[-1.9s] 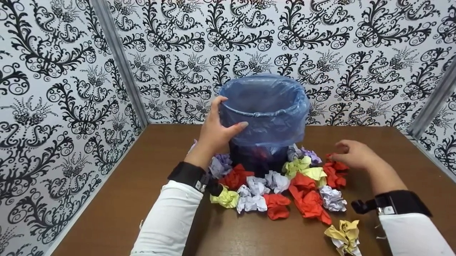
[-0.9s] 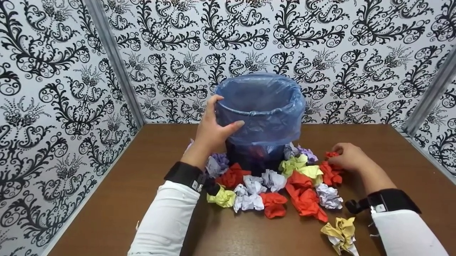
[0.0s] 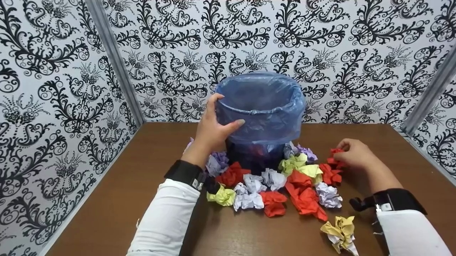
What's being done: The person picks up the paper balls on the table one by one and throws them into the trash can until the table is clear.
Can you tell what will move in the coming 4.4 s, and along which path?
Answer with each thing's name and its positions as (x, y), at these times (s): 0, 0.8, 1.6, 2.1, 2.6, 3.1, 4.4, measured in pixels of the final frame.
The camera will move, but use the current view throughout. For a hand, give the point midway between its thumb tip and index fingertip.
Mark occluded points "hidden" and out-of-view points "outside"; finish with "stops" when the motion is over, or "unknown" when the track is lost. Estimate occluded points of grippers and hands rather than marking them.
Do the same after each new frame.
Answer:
red crumpled paper ball: (336, 157) (339, 151) (345, 130) (345, 104) (326, 74) (285, 64) hidden
right hand: (336, 156) (340, 150) (345, 129) (346, 102) (329, 74) (288, 64) (246, 84)

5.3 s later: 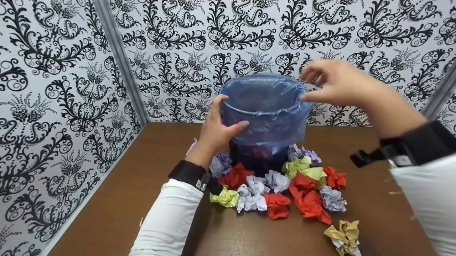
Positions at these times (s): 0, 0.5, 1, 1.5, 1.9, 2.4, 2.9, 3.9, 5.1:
red crumpled paper ball: (334, 178) (334, 178) (334, 178) (330, 177) (332, 177) (332, 177) (332, 178) (333, 178) (341, 164)
right hand: (302, 92) (333, 129) (332, 168) (330, 176) (334, 178) (336, 179) (337, 179) (336, 179) (343, 166)

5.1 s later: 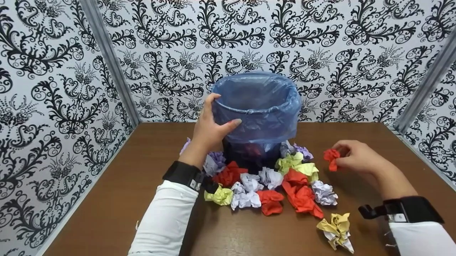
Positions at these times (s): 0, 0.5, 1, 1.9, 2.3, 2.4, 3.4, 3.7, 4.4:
red crumpled paper ball: (332, 159) (337, 147) (334, 133) (307, 72) (283, 71) (278, 73) hidden hidden hidden
right hand: (334, 161) (339, 148) (336, 133) (307, 72) (284, 72) (280, 75) (271, 89) (276, 88) (314, 125)

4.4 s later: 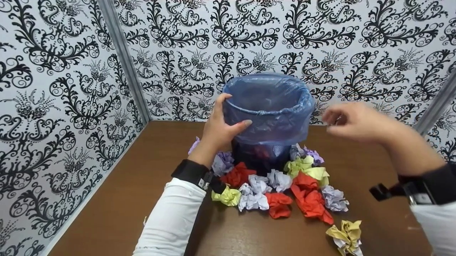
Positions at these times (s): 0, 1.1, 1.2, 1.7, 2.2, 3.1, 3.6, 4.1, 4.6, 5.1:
white crumpled paper ball: (335, 199) (335, 199) (335, 199) (335, 197) (334, 197) (336, 198) (336, 198) (338, 196) (341, 193) (340, 184)
right hand: (326, 129) (330, 193) (329, 194) (330, 199) (331, 200) (333, 198) (336, 198) (337, 197) (341, 192) (340, 185)

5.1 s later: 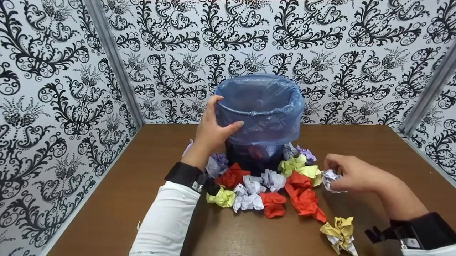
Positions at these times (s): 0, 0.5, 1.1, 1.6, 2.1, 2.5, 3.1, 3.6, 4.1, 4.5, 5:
white crumpled paper ball: (332, 181) (331, 177) (334, 156) (340, 109) (316, 82) (297, 71) (281, 74) (273, 101) hidden hidden hidden
right hand: (332, 183) (331, 179) (333, 157) (338, 110) (316, 84) (296, 73) (281, 74) (279, 83) (285, 87) (300, 110) (320, 173)

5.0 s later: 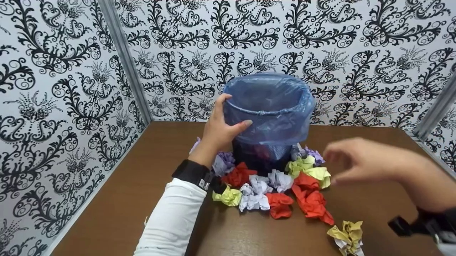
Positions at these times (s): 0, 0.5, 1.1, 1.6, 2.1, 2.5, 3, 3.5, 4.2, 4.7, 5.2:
golden yellow crumpled paper ball: (347, 238) (347, 238) (346, 235) (347, 233) (349, 229) (351, 216) (350, 171) (345, 104) (317, 65) (295, 74) (286, 82)
right hand: (329, 175) (347, 228) (350, 227) (349, 228) (353, 223) (351, 213) (349, 173) (338, 104) (311, 69) (292, 75) (282, 83)

